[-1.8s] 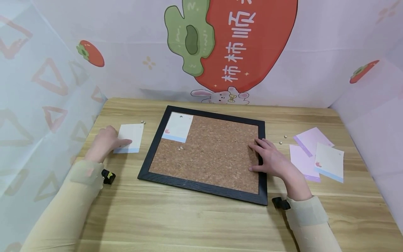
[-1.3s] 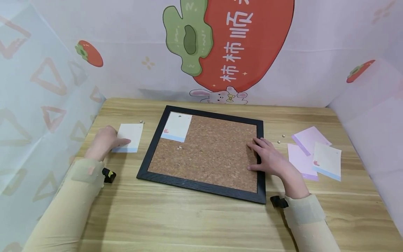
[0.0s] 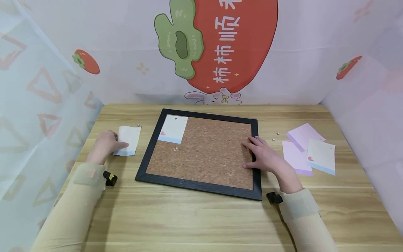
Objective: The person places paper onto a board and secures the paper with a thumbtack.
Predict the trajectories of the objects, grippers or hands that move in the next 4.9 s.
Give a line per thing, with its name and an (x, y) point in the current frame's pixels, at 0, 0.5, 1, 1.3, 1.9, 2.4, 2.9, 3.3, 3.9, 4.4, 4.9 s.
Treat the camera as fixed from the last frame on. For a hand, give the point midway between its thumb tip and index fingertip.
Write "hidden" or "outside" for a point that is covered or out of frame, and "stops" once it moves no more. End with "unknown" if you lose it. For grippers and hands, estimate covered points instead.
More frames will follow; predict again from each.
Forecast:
white note paper with blue strip: (128, 140) (126, 138) (127, 131) (125, 125) (148, 121) (173, 126) (181, 129) (187, 130) (193, 129) (195, 129) (196, 130)
left hand: (118, 146) (114, 136) (113, 127) (111, 122) (137, 120) (162, 125) (170, 128) (176, 127) (182, 127) (185, 127) (186, 124)

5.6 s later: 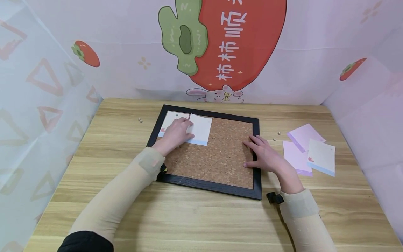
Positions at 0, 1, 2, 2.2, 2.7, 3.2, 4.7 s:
left hand: (190, 130) (191, 129) (191, 129) (191, 129) (191, 129) (191, 129) (142, 119)
right hand: (241, 153) (241, 153) (234, 150) (220, 147) (200, 143) (201, 145) unknown

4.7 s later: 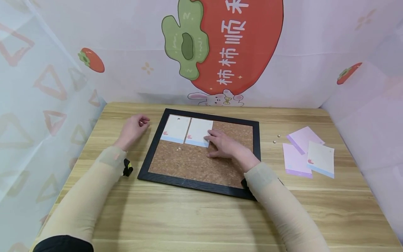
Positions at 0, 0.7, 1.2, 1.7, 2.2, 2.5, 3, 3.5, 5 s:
small metal thumbtack: hidden hidden hidden hidden (147, 122) (151, 123) (154, 122) (162, 120) (199, 121)
left hand: (145, 123) (140, 125) (140, 126) (141, 124) (144, 122) (147, 122) (151, 122) (158, 119) (196, 121)

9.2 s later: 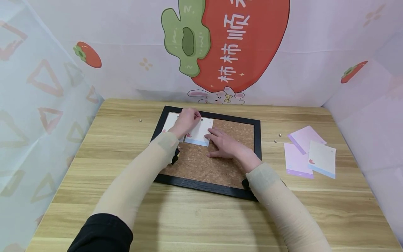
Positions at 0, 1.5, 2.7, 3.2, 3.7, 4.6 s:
white note paper with blue strip: (322, 159) (322, 159) (322, 159) (322, 159) (322, 159) (329, 165)
left hand: (197, 118) (159, 135) (153, 137) stops
right hand: (203, 145) (208, 148) (261, 147) (288, 144) (305, 145) (327, 157)

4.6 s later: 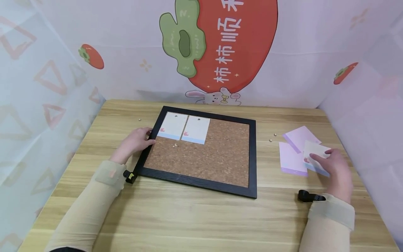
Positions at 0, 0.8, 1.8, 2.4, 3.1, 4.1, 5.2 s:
white note paper with blue strip: (317, 158) (316, 158) (312, 157) (311, 156) (311, 152) (303, 143) (256, 141)
right hand: (320, 155) (323, 162) (319, 155) (318, 153) (324, 147) (315, 142) (269, 135)

